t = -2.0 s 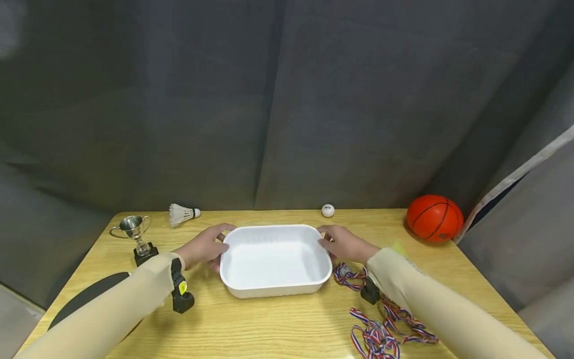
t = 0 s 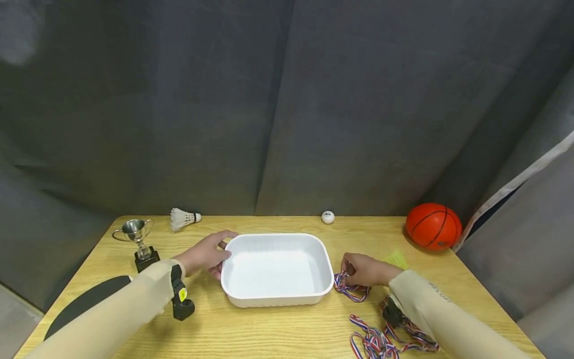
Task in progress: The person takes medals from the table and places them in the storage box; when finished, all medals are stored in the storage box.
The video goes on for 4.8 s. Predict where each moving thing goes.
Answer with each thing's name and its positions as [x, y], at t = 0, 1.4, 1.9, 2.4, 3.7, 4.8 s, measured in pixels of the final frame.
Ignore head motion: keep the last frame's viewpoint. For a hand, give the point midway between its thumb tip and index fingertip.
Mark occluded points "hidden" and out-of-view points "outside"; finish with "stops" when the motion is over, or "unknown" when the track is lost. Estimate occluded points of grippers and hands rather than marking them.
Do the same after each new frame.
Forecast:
silver medal with striped ribbon: [346, 277] [349, 263] [352, 244] [352, 199] [247, 257] [239, 273]
right hand: [350, 276] [356, 260] [360, 240] [362, 197] [259, 252] [255, 271]

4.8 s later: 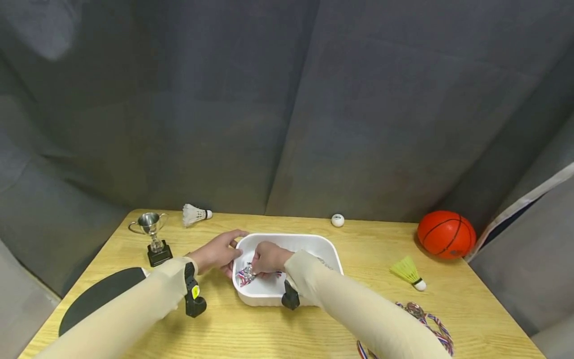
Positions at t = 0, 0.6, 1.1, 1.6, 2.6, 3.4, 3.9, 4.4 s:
silver medal with striped ribbon: [385, 347] [385, 347] [385, 347] [385, 347] [378, 348] [390, 339] [396, 299] [385, 247]
right hand: [264, 270] [271, 256] [324, 254] [374, 312] [384, 341] [398, 331] [407, 293] [393, 244]

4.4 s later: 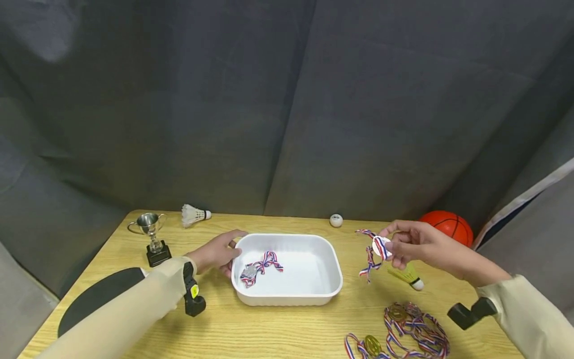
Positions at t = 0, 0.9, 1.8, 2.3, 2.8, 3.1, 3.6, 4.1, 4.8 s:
silver medal with striped ribbon: [382, 247] [286, 230] [267, 269] stops
right hand: [390, 244] [296, 226] [276, 265] [277, 269] [277, 266] [283, 257] [340, 255] [369, 315] [375, 336]

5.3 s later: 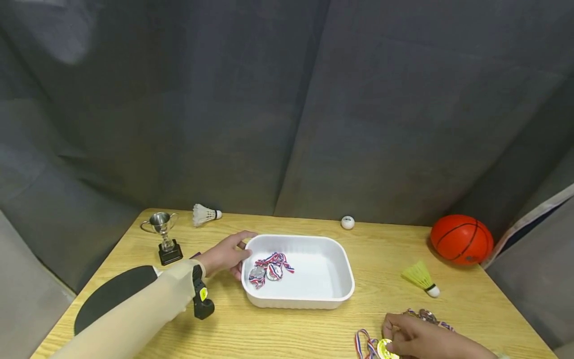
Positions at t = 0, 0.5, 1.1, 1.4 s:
gold medal with striped ribbon: [387, 349] [392, 334] [400, 256] [393, 205]
right hand: [392, 339] [399, 324] [410, 251] [402, 203]

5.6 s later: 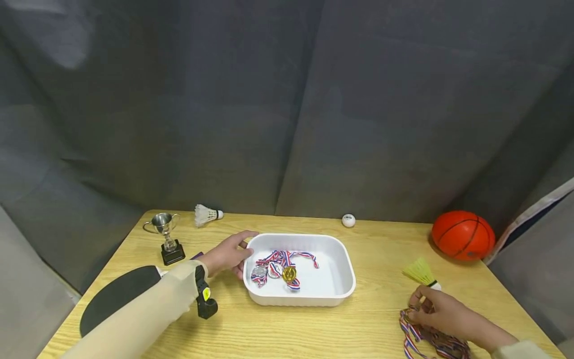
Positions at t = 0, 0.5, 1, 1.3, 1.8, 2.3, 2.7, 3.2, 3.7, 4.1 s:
bronze-gold medal with striped ribbon: [414, 316] [415, 316] [414, 317] [413, 316] [417, 304] [424, 284] [436, 268] [454, 233] [420, 192] [379, 169]
right hand: [414, 306] [414, 310] [413, 310] [417, 314] [420, 299] [431, 279] [443, 261] [460, 232] [427, 195] [386, 170]

